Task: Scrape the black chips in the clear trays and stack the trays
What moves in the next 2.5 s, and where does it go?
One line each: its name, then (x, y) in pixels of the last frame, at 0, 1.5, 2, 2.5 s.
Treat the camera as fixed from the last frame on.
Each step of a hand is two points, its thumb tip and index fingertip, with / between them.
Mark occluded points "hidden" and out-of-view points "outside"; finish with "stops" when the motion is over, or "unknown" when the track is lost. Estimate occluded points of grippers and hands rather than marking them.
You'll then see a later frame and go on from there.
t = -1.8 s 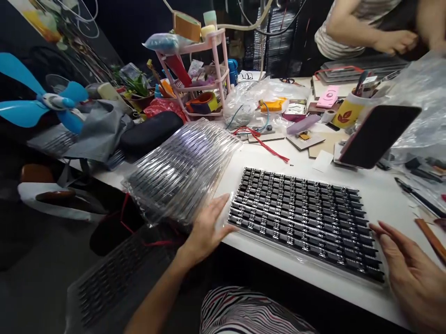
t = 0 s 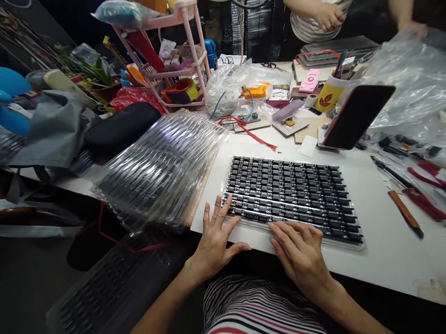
right hand: (275, 239)/(268, 226) (350, 254)/(340, 236) (361, 245)/(350, 230) (382, 206)/(371, 193)

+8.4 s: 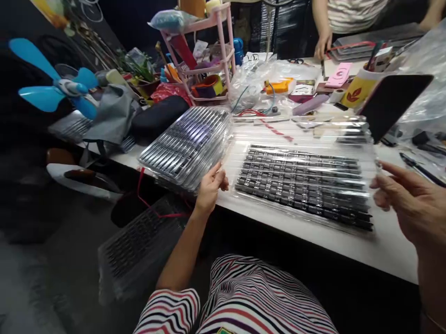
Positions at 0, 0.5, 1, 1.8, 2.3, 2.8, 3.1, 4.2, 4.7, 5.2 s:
clear tray of black chips: (301, 186) (301, 186) (294, 181) (294, 183) (289, 203) (334, 260) (356, 270) outside outside hidden
clear ribbed tray lid: (300, 167) (299, 179) (296, 178) (295, 180) (291, 201) (343, 263) (370, 276) outside outside hidden
left hand: (226, 170)/(224, 160) (232, 175)/(231, 165) (244, 162)/(245, 153) (245, 162)/(246, 154) (246, 161)/(248, 162) (302, 182)/(303, 180) (342, 226)/(320, 206) (428, 324)/(402, 309) outside (181, 186)/(186, 173)
right hand: (374, 177)/(376, 162) (370, 201)/(373, 188) (366, 179)/(364, 168) (354, 185)/(353, 173) (356, 227)/(354, 211) outside outside outside unknown

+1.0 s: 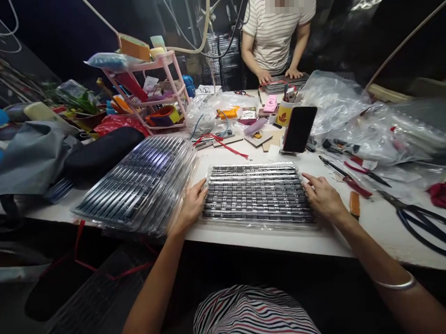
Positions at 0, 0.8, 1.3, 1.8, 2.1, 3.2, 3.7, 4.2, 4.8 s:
clear tray of black chips: (256, 195) (257, 196) (256, 217) (303, 263) (318, 266) outside outside hidden hidden
clear ribbed tray lid: (256, 192) (257, 194) (257, 215) (308, 263) (327, 268) outside outside hidden hidden
left hand: (208, 187)/(209, 178) (210, 187)/(211, 178) (210, 186)/(214, 185) (260, 196)/(262, 193) (293, 231)/(277, 216) (380, 290)/(364, 283) (399, 313)/(386, 300) (132, 237)/(138, 219) (91, 226)/(97, 213)
right hand: (305, 182)/(302, 173) (299, 189)/(296, 178) (307, 226)/(304, 211) outside/(380, 313) (425, 327)/(389, 291) outside unknown

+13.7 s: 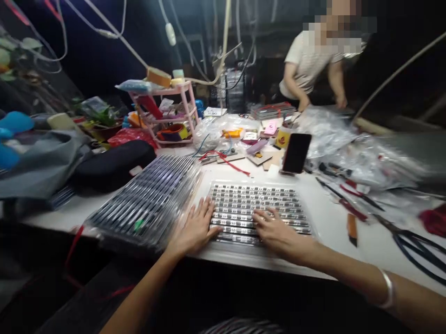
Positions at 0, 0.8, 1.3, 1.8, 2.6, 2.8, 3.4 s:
clear ribbed tray lid: (256, 210) (256, 210) (261, 217) (272, 218) (141, 200) stops
left hand: (222, 226)/(215, 202) (233, 230)/(230, 205) (207, 215)/(211, 203) (205, 210)/(208, 200) unknown
right hand: (262, 230)/(262, 234) (252, 238)/(244, 213) (303, 212)/(310, 203) (315, 209)/(325, 182) (320, 218)/(315, 212) (320, 223)/(315, 217) (315, 222)/(315, 216)

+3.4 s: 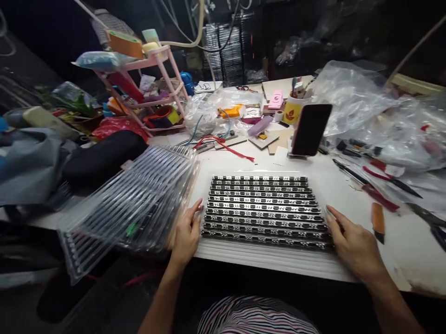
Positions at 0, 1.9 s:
clear ribbed tray lid: (129, 202) (113, 175)
left hand: (200, 215)/(201, 199) (93, 259)/(89, 241)
right hand: (328, 217)/(327, 208) (346, 220)/(337, 205)

